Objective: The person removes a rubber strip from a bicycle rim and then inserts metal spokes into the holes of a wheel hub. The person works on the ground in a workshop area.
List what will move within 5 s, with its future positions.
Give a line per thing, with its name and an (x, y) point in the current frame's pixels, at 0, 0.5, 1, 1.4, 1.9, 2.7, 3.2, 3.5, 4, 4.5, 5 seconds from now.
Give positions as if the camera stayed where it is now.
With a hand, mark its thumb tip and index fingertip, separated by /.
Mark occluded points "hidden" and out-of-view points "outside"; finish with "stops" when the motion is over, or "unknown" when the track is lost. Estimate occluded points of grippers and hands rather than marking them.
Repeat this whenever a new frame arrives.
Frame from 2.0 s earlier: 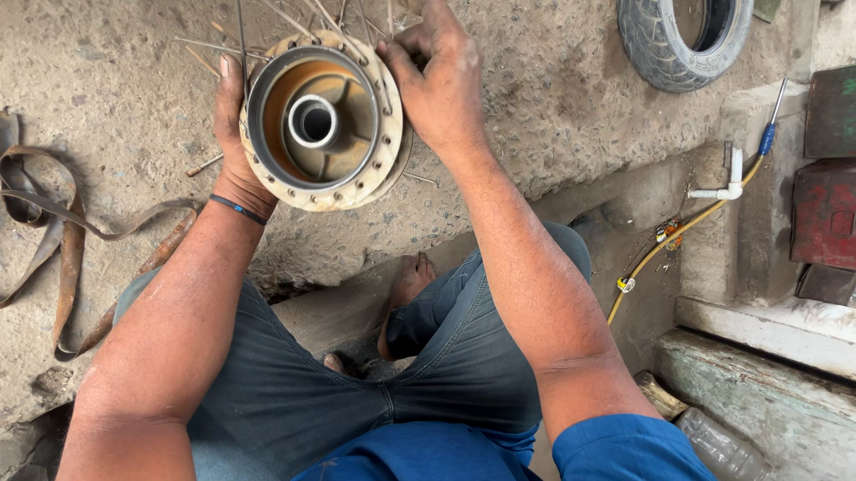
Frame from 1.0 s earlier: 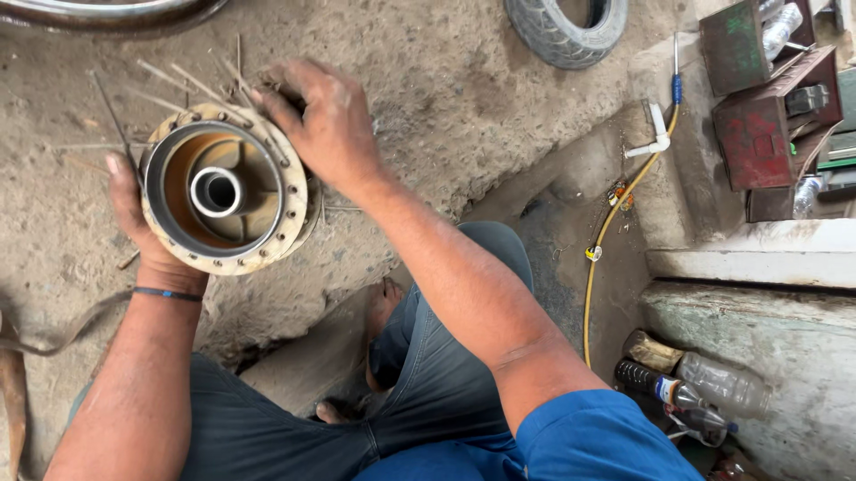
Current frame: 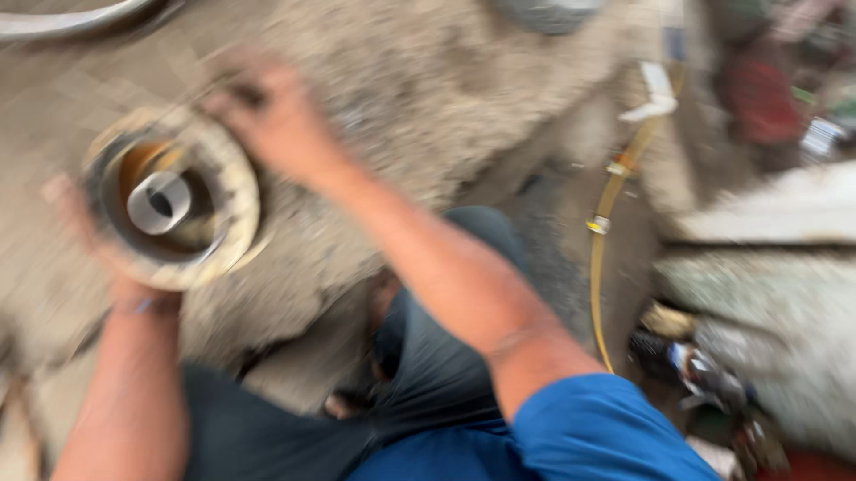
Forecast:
metal wheel hub: (174, 198) (204, 221) (221, 214) (225, 198) (234, 200) (239, 211) (238, 207) (230, 204) (208, 205) (205, 180) (219, 174)
left hand: (44, 186)/(123, 158) (80, 191)/(182, 158) (99, 184)/(204, 153) (109, 180)/(190, 152) (126, 173)/(202, 159) (125, 181)/(201, 162) (123, 182)/(204, 160) (121, 181)/(198, 158) (91, 172)/(190, 146) (133, 181)/(195, 159) (159, 185)/(180, 159)
right hand: (202, 95)/(206, 59) (213, 104)/(235, 112) (221, 118)/(234, 104) (253, 109)/(263, 94) (252, 110)/(246, 96) (252, 110)/(249, 100) (262, 111)/(260, 104) (240, 111)/(244, 115) (237, 112)/(238, 110) (239, 109)/(253, 116) (236, 117)/(246, 121)

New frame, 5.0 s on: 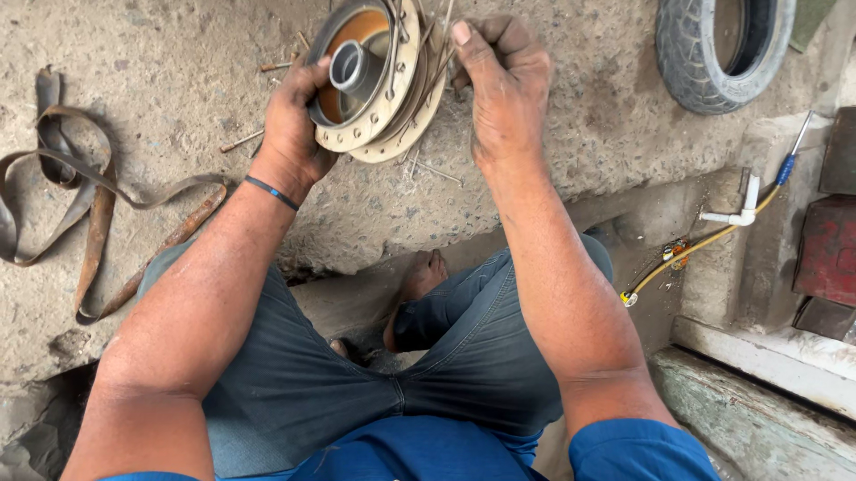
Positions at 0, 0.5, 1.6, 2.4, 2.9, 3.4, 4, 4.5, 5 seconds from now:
metal wheel hub: (374, 77) (353, 52) (332, 25) (333, 5) (414, 38) (403, 41) (405, 14) (411, 25) (394, 48)
left hand: (326, 60)/(341, 45) (301, 54)/(339, 43) (279, 36)/(301, 16) (284, 14)/outside (352, 57)/(340, 44) (343, 35)/outside (345, 26)/outside (352, 37)/outside (340, 57)/(323, 14)
right hand: (459, 37)/(462, 45) (446, 68)/(440, 46) (436, 94)/(438, 83) (394, 51)/(410, 30) (467, 124)/(481, 103) unknown

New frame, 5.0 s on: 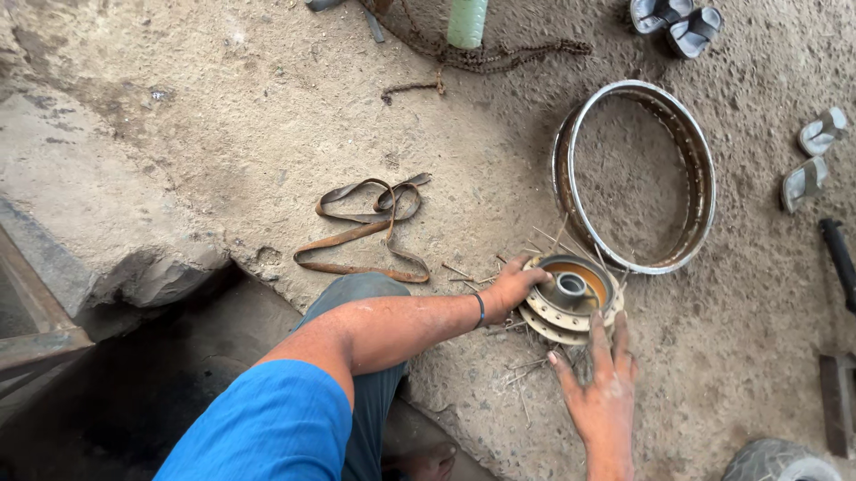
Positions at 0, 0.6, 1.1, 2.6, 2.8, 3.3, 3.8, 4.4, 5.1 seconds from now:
metal wheel hub: (570, 297) (572, 300) (621, 290) (578, 255) (573, 253) (575, 252) (551, 262) (564, 270) (566, 239)
left hand: (548, 276)/(548, 262) (557, 277)/(547, 248) (622, 288)/(596, 221) (559, 228)/(565, 215) (556, 225)/(559, 215) (560, 228)/(554, 209) (538, 234)/(526, 217) (561, 243)/(544, 225) (553, 215)/(544, 196)
right hand: (556, 355)/(599, 314) (622, 307)/(630, 308) (664, 313)/(646, 287) (627, 323)/(630, 300) (625, 320)/(632, 300) (630, 305)/(644, 297) (640, 315)/(646, 312) (600, 301)/(623, 298) (559, 328)/(567, 313)

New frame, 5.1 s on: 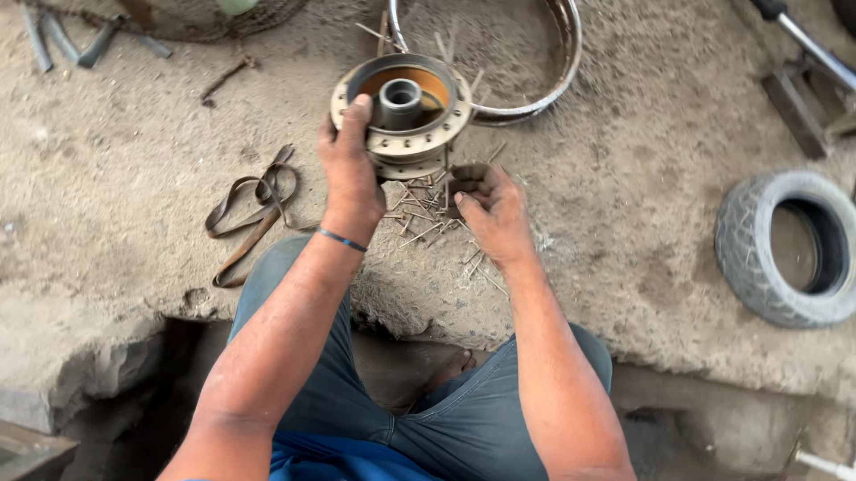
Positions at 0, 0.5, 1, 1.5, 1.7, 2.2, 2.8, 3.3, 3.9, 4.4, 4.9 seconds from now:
metal wheel hub: (401, 115) (398, 112) (429, 153) (421, 147) (421, 138) (419, 138) (422, 142) (419, 145) (424, 162) stops
left hand: (362, 102)/(360, 90) (361, 105)/(355, 93) (391, 137)/(388, 126) (386, 131)/(380, 119) (383, 126)/(378, 119) (379, 122)/(377, 111) (382, 128)/(389, 116) (382, 131)/(382, 121) (396, 142)/(388, 130) stops
right hand: (456, 197)/(456, 179) (466, 204)/(475, 179) (524, 139)/(538, 122) (480, 156)/(491, 151) (489, 154)/(478, 155) (457, 193)/(462, 174) (476, 178)/(492, 152) (477, 167)/(475, 161) (547, 157)/(555, 162) (481, 189)/(505, 139) (474, 185)/(488, 146)

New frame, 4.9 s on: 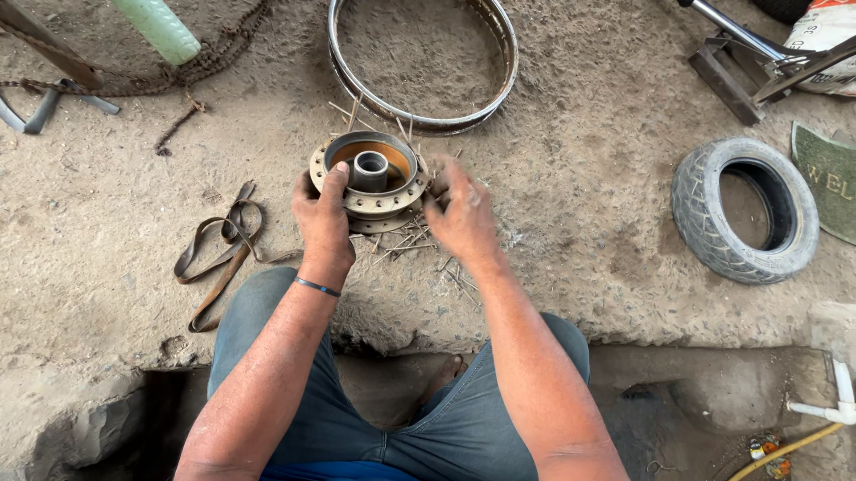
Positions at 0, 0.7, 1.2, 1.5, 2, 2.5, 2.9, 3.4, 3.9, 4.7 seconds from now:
metal wheel hub: (369, 179) (378, 185) (379, 189) (374, 186) (365, 184) (379, 185) (366, 177) (375, 178) (399, 191) (387, 185)
left hand: (340, 170)/(332, 160) (359, 178)/(340, 167) (352, 178)/(337, 164) (341, 174)/(337, 162) (331, 172)/(326, 159) (345, 175)/(338, 163) (322, 167)/(332, 152) (327, 165)/(342, 154) (364, 178)/(363, 159) (356, 176)/(347, 163)
right hand: (427, 196)/(433, 157) (435, 175)/(440, 179) (450, 204)/(458, 163) (435, 206)/(432, 170) (466, 188)/(471, 182) (451, 166)/(462, 156) (454, 170)/(454, 161) (458, 181)/(454, 167) (463, 152)/(466, 148) (439, 172)/(450, 171)

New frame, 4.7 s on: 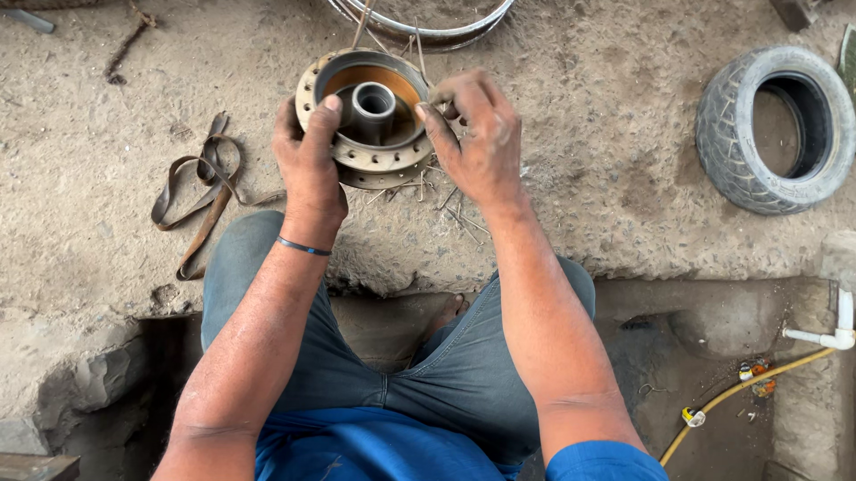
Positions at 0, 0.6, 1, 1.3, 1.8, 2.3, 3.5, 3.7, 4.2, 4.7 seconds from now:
metal wheel hub: (368, 115) (367, 117) (347, 125) (346, 122) (363, 125) (346, 122) (368, 148) stops
cut metal spoke: hidden hidden hidden hidden hidden hidden hidden (438, 85) (449, 98) (436, 78)
left hand: (329, 105)/(319, 87) (319, 109)/(313, 89) (319, 108)/(309, 85) (310, 115)/(304, 89) (331, 113)/(322, 89) (292, 109)/(319, 92) (326, 135)/(329, 111) (319, 131)/(340, 107) (323, 137)/(343, 112) (320, 136)/(333, 108)
right hand: (430, 98)/(443, 96) (443, 112)/(439, 86) (413, 116)/(432, 98) (414, 115)/(419, 107) (432, 97)/(443, 99) (445, 128)/(441, 93) (500, 78)/(497, 77) (454, 95)/(458, 99) (446, 93)/(461, 83) (450, 82)/(469, 78)

